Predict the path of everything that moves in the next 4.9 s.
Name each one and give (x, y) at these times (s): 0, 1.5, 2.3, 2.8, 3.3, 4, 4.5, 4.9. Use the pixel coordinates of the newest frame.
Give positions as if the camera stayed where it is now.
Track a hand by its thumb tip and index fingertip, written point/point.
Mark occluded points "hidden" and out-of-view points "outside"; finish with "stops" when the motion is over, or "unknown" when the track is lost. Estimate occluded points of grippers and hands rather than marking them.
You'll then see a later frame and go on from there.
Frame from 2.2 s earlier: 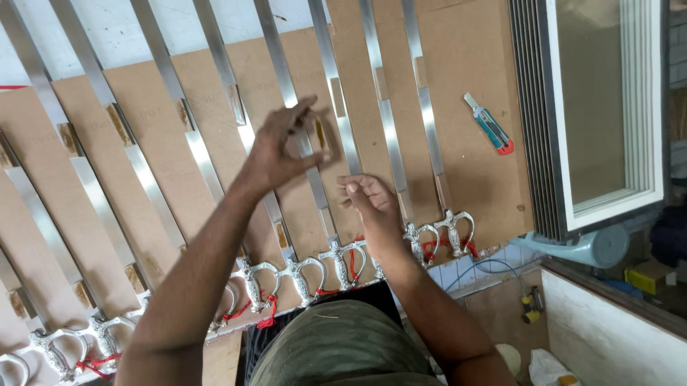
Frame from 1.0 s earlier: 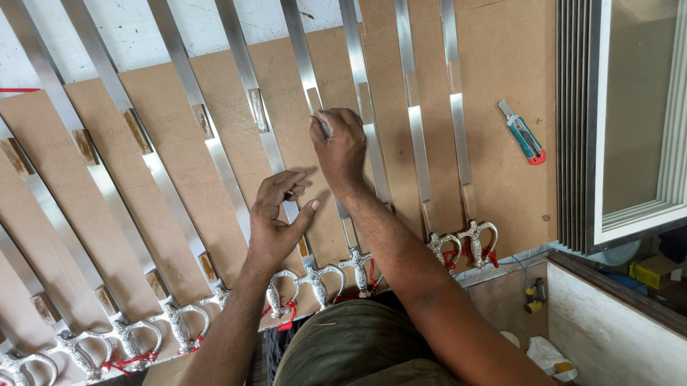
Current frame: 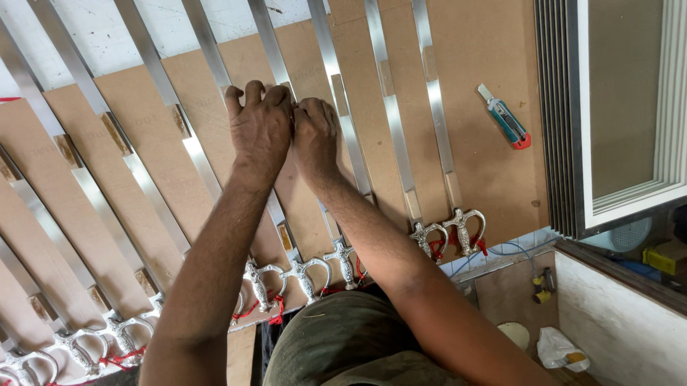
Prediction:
small wooden strip: (288, 93) (294, 124) stops
small wooden strip: (286, 236) (292, 256) (283, 249) (286, 251) (287, 254) (287, 260) (285, 264) (298, 269)
left hand: (293, 99)/(284, 85) (265, 354)/(257, 316) (245, 313)/(268, 295) (255, 305)/(270, 295) (259, 303)/(274, 295) (259, 314)/(274, 306) (248, 343)/(268, 303) (217, 250)/(195, 193)
right hand: (289, 97)/(287, 97) (299, 356)/(297, 336) (256, 329)/(260, 325) (264, 321)/(268, 315) (266, 321)/(267, 324) (261, 340)/(261, 323) (249, 357)/(254, 340) outside/(391, 379)

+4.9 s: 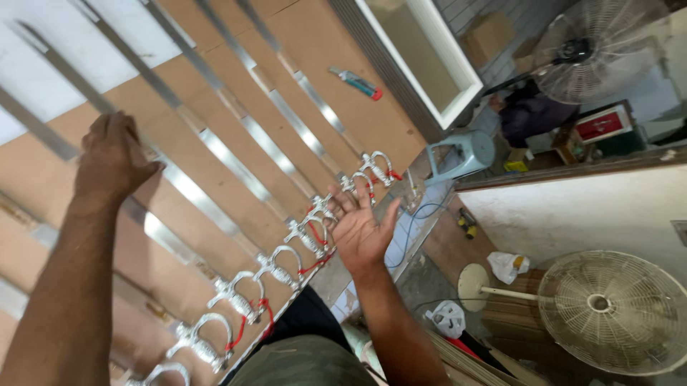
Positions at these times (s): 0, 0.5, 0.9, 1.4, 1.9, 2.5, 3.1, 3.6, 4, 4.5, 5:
small wooden strip: (142, 148) (209, 145) (229, 183) (178, 142) (149, 133) (154, 138) (158, 140) (168, 141) stops
small wooden strip: (204, 268) (204, 268) (204, 268) (204, 268) (204, 268) (204, 268) (204, 268) (204, 268) (219, 261) (204, 295) (199, 256)
left hand: (171, 165)/(133, 107) (245, 150)/(215, 90) (238, 198)/(205, 132) (123, 99)/(130, 92) (126, 103)/(134, 85) (133, 99)/(141, 86) (145, 109)/(162, 82) (193, 242)/(195, 220) (205, 256)/(211, 249) (180, 298)/(190, 295) (178, 258)/(190, 238)
right hand: (397, 203)/(354, 180) (311, 167)/(298, 167) (255, 176)/(245, 174) (156, 132)/(160, 122) (116, 107)/(117, 96) (128, 110)/(129, 102) (141, 132)/(143, 110) (281, 227)/(282, 216) (262, 281)/(263, 269) (207, 306)/(201, 292) (195, 268)/(202, 255)

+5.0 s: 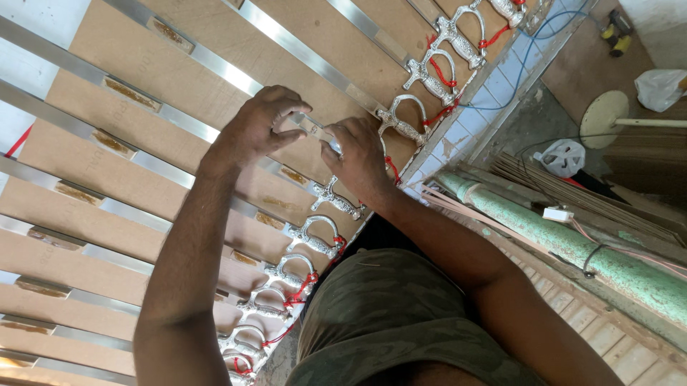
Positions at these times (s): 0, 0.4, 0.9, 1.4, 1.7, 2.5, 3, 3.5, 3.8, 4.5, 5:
small wooden strip: (313, 129) (311, 127) (318, 131) (318, 130) (327, 121) stops
small wooden strip: (172, 34) (172, 34) (172, 34) (172, 34) (172, 34) (250, 60) (211, 24) (197, 22) (196, 21) (202, 26) (202, 26)
left hand: (303, 137)/(309, 110) (308, 131)/(312, 114) (317, 133)/(320, 115) (318, 135)/(324, 116) (317, 142)/(323, 105) (257, 67)/outside (217, 114)/(138, 97) (232, 172)/(187, 162) (241, 172)/(198, 161) (290, 192)/(240, 166) (303, 209)/(269, 180)
right hand: (324, 146)/(328, 129) (323, 141)/(327, 124) (347, 161)/(350, 136) (332, 167)/(338, 138) (330, 180)/(338, 143) (289, 68)/(275, 71) (179, 27)/(172, 8) (162, 27)/(152, 11) (154, 26)/(150, 19) (176, 57)/outside (354, 161)/(361, 122)

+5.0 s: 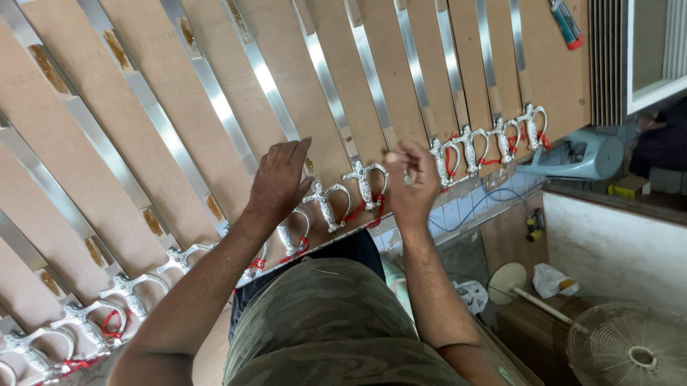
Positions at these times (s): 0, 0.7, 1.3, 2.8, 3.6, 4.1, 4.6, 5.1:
small wooden strip: (238, 19) (238, 19) (238, 19) (238, 19) (248, 33) (296, 70) (261, 46) (237, 12)
left hand: (311, 182)/(308, 138) (311, 205)/(304, 150) (282, 159)/(304, 141) (299, 171)/(313, 161) (267, 48)/outside (319, 82)/outside (222, 32)/outside outside
right hand: (392, 158)/(406, 139) (325, 191)/(321, 183) (300, 177)/(306, 173) (295, 196)/(309, 177) (477, 165)/(426, 146) (351, 97)/(342, 93) (254, 43)/(260, 36) outside

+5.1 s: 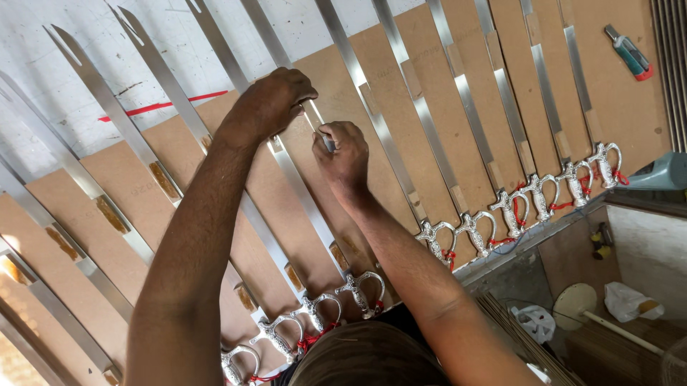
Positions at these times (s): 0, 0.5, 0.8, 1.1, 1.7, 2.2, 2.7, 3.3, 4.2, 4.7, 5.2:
small wooden strip: (339, 256) (339, 256) (339, 256) (339, 256) (341, 256) (330, 303) (333, 257) (340, 254) (339, 255) (338, 255) (347, 257)
left hand: (319, 108)/(325, 91) (324, 100)/(325, 92) (325, 103)/(332, 94) (337, 116)/(358, 89) (349, 280)/(357, 271) (332, 340)/(332, 332) (333, 293)/(351, 276) (335, 281)/(348, 274) (341, 285)/(358, 274) (346, 314)/(377, 274) (291, 218)/(252, 167)
right hand: (308, 123)/(314, 118) (310, 117)/(312, 113) (312, 124)/(319, 121) (315, 150)/(331, 137) (473, 302)/(452, 275) (358, 371)/(362, 362) (345, 302)/(354, 293) (344, 310)/(365, 293) (334, 315)/(349, 294) (336, 334)/(355, 309) (545, 369)/(494, 320)

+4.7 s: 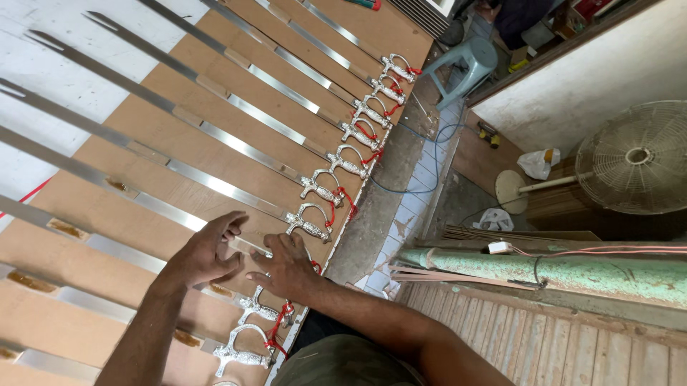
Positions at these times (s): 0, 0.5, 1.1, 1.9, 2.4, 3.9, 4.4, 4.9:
small wooden strip: (120, 187) (120, 187) (186, 190) (121, 181) (121, 181) (132, 187) (132, 187) hidden
small wooden strip: (220, 291) (220, 291) (220, 291) (220, 291) (220, 291) (229, 277) (259, 268) (216, 283)
left hand: (243, 258)/(244, 211) (136, 207)/(57, 173) (196, 192)/(134, 153) (138, 350)/(70, 347) (150, 362)/(97, 359) (240, 284)/(198, 263) (197, 327)/(189, 312) (187, 303)/(194, 279)
right hand: (246, 280)/(250, 252) (379, 181)/(347, 185) (263, 183)/(252, 184) (89, 189)/(90, 182) (89, 190)/(91, 188) (258, 261)/(255, 261) (248, 288)/(247, 280) (208, 306)/(212, 296)

